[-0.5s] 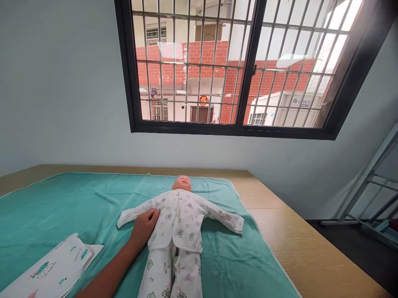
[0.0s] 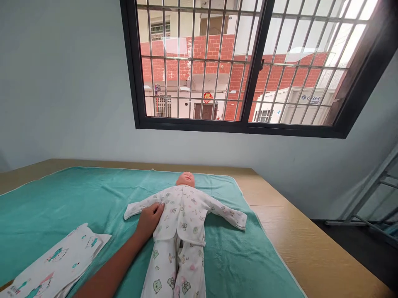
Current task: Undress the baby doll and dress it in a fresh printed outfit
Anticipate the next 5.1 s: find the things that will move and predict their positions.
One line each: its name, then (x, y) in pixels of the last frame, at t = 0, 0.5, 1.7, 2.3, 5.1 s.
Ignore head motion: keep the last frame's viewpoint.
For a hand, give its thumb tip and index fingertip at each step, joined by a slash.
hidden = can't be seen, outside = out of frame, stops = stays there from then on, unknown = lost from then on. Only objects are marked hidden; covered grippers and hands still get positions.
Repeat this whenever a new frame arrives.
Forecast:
left hand: (164, 204)/(155, 216) (143, 203)/(140, 222) unknown

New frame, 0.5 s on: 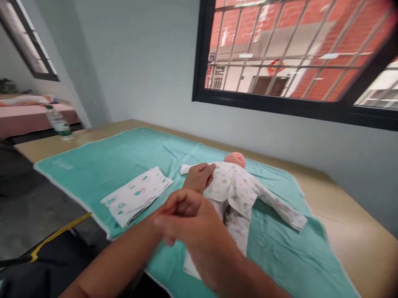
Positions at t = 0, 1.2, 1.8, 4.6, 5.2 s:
left hand: (211, 168)/(206, 182) outside outside (182, 204)/(184, 198) (206, 172)/(206, 167)

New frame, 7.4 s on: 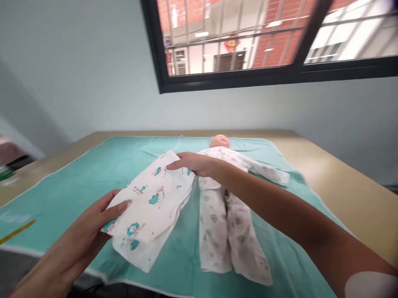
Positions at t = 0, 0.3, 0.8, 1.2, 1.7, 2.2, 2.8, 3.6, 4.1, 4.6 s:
folded white outfit with teal prints: (152, 205) (316, 207) (371, 245) (363, 242) (361, 224) stops
white buttoned baby shirt with bear print: (225, 160) (225, 160) (225, 160) (225, 160) (225, 160) (225, 160) (225, 160) (225, 160) (223, 169) (224, 170)
left hand: (138, 200)/(139, 193) (342, 217)/(304, 195) (397, 277)/(360, 247) outside/(379, 247) (273, 240)/(281, 221) (193, 172)/(193, 168) (192, 146)/(189, 138) (216, 171)/(224, 170) stops
right hand: (168, 170)/(166, 168) (313, 162)/(290, 156) (361, 210)/(339, 204) (340, 198)/(326, 185) (351, 266)/(320, 244) (359, 263)/(325, 240) (235, 162)/(231, 162) (231, 170)/(226, 168) (221, 177)/(231, 176) (229, 172)/(234, 177)

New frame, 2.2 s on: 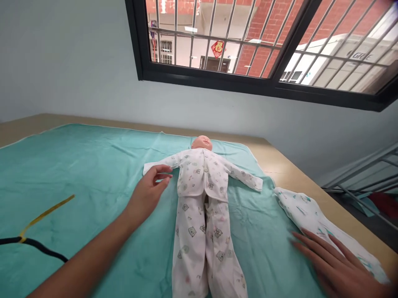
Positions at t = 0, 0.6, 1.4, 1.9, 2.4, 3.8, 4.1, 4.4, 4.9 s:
left hand: (170, 176)/(171, 170) (171, 145)/(168, 135) (197, 174)/(204, 173) (198, 174)/(206, 171) (199, 174)/(206, 172) (200, 172)/(206, 170) (199, 152)/(203, 149) (199, 150)/(204, 148) (204, 149)/(206, 148)
right hand: (312, 260)/(289, 241) (217, 165)/(213, 165) (213, 174)/(207, 171) (202, 181)/(211, 180) (210, 176)/(214, 181) (204, 171)/(212, 174) (207, 142)/(210, 153) (199, 149)/(204, 152) (204, 149)/(212, 151)

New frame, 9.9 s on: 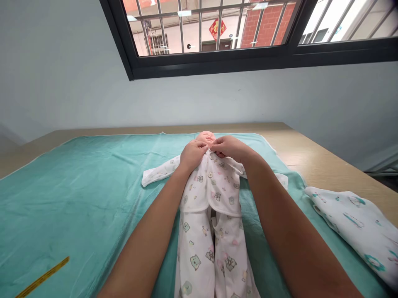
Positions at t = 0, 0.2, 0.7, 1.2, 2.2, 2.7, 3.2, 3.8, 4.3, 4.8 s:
left hand: (207, 147)/(210, 149) (205, 147)/(210, 150) (206, 147)/(209, 148) (205, 146)/(207, 149) (210, 148)/(205, 153) (207, 148)/(204, 153) (203, 144)/(204, 149) (205, 148)/(204, 145) (204, 147)/(205, 149) (200, 146)/(199, 140)
right hand: (213, 152)/(221, 152) (211, 151)/(217, 150) (209, 147)/(213, 148) (210, 150)/(215, 149) (208, 154)/(211, 149) (208, 151)/(213, 149) (207, 145)/(211, 145) (208, 147)/(207, 148) (209, 144)/(206, 147) (210, 147)/(212, 149)

